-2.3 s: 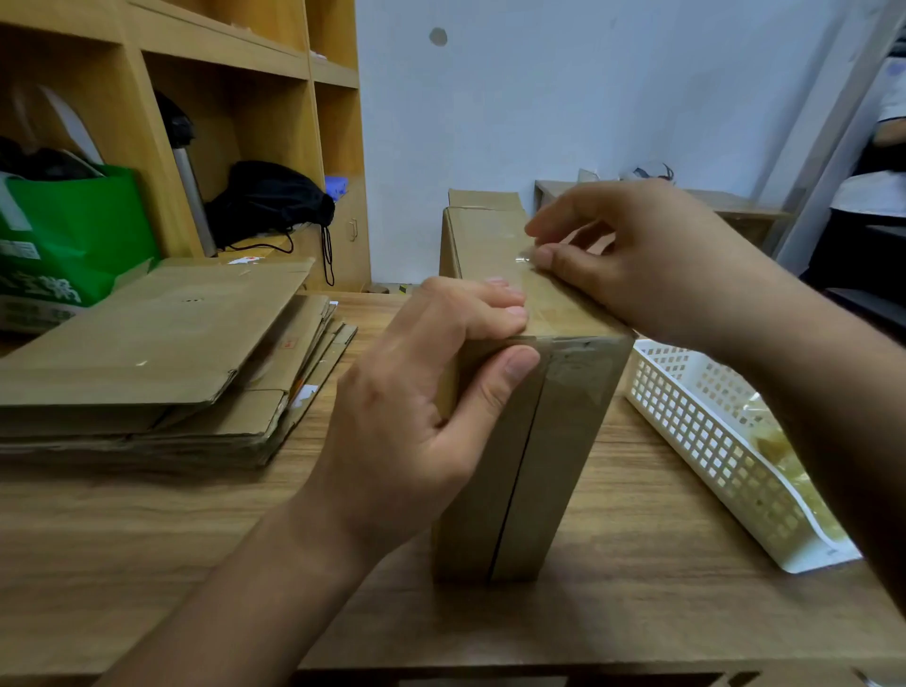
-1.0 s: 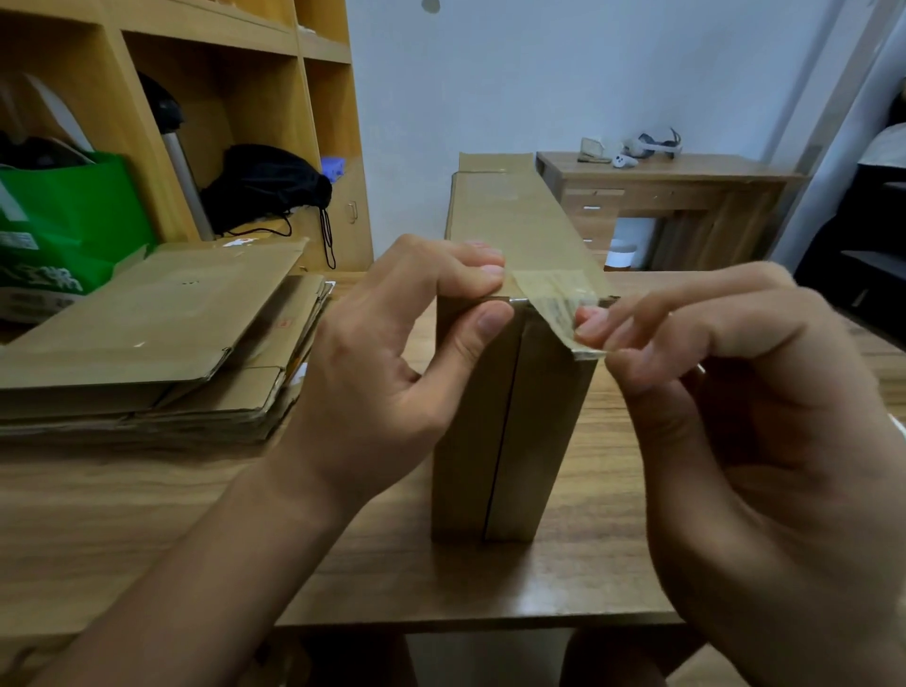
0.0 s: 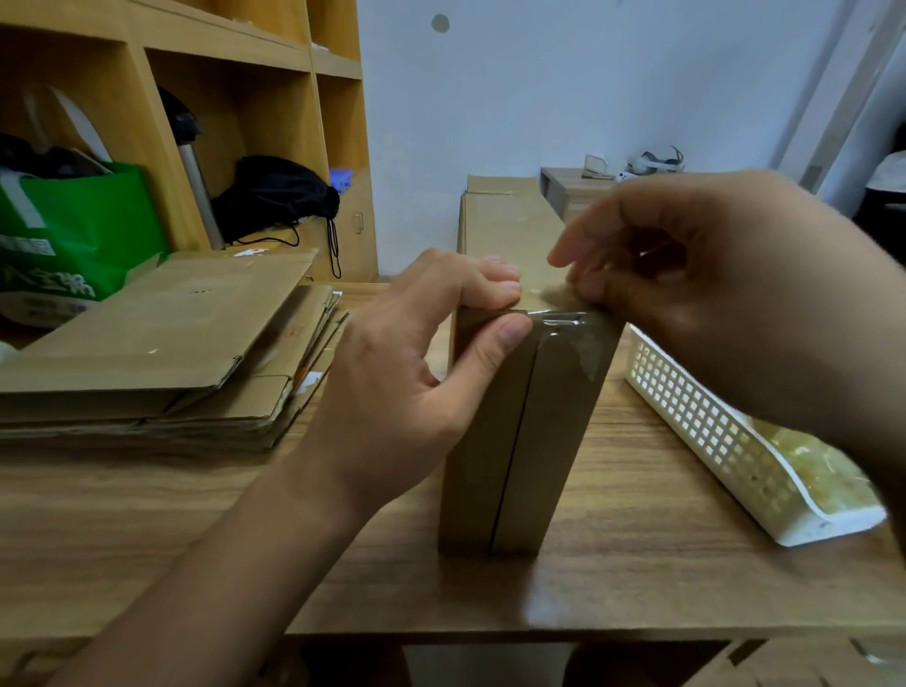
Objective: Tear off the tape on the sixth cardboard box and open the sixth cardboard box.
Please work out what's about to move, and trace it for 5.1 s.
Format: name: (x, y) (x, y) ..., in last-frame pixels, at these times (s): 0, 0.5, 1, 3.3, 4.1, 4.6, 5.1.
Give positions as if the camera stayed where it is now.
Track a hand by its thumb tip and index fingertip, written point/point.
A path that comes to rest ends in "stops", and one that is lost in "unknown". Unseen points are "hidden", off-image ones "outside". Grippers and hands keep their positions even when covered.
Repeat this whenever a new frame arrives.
brown cardboard box: (527, 368) (525, 369) (521, 372) hidden hidden (563, 355) (537, 367)
strip of clear yellowish packing tape: (563, 299) (563, 309) (582, 385) (858, 426) (868, 438) hidden hidden
right hand: (573, 279)/(551, 268) (603, 314)/(599, 313) (616, 417)/(605, 390) (857, 445)/(876, 444) (897, 428)/(894, 406) (767, 346)/(750, 315) (568, 306)/(550, 267)

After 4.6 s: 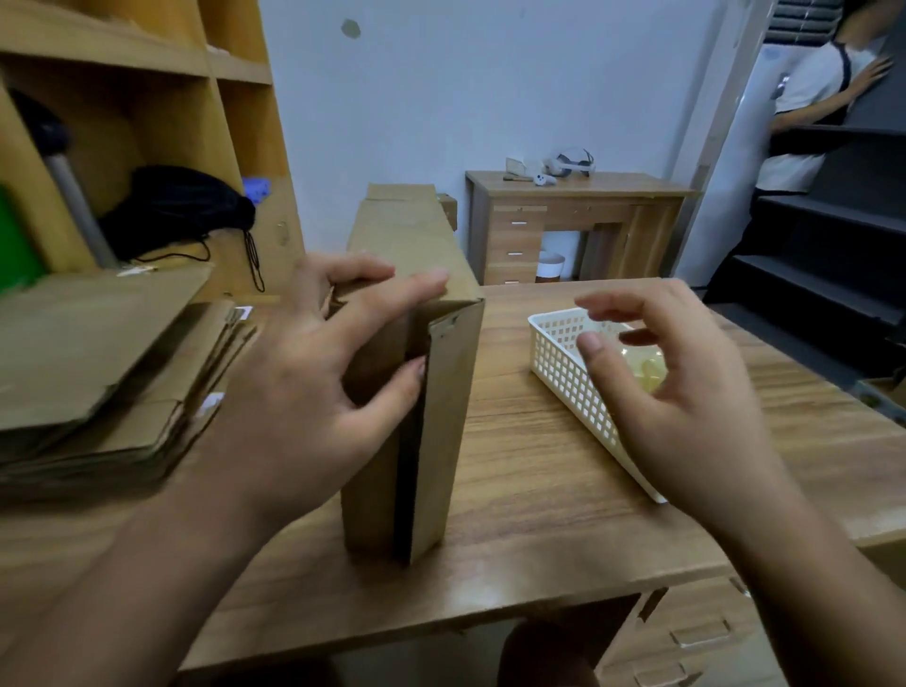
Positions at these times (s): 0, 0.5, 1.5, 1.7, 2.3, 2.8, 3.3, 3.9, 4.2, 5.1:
brown cardboard box: (408, 354) (380, 368) (396, 355) (386, 373) (388, 393) (389, 391) (389, 397) (394, 405) (388, 404) (349, 426)
left hand: (417, 365)/(433, 270) (404, 391)/(324, 240) (383, 441)/(402, 350) (402, 461)/(429, 397) (437, 465)/(450, 426) (434, 454)/(447, 421) (431, 456)/(444, 428) (400, 427)/(431, 419) (380, 432)/(421, 419) (323, 456)/(348, 431)
right hand: (588, 330)/(577, 304) (391, 308)/(391, 271) (532, 379)/(511, 340) (520, 426)/(513, 383) (464, 471)/(526, 392) (542, 474)/(518, 442) (553, 468)/(561, 435) (322, 539)/(316, 491) (288, 590)/(271, 510) (440, 429)/(444, 391)

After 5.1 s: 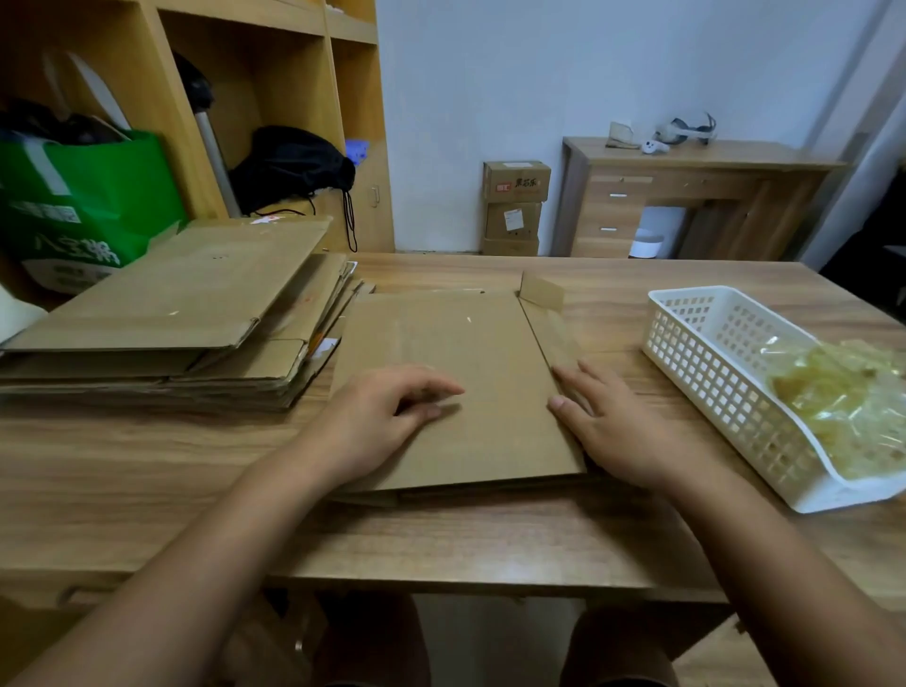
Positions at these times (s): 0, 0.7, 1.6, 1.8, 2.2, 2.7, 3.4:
brown cardboard box: (460, 382) (453, 392) (334, 279) (233, 248) (148, 229) (183, 302) (197, 306)
left hand: (437, 408)/(462, 387) (406, 412)/(387, 373) (221, 321)/(230, 260) (108, 274)/(116, 221) (29, 238)/(42, 207) (111, 312)/(128, 291) (118, 313)/(136, 294)
right hand: (551, 398)/(554, 361) (536, 416)/(543, 380) (439, 316)/(484, 223) (339, 260)/(390, 179) (224, 224)/(286, 183) (248, 290)/(298, 266) (245, 302)/(256, 294)

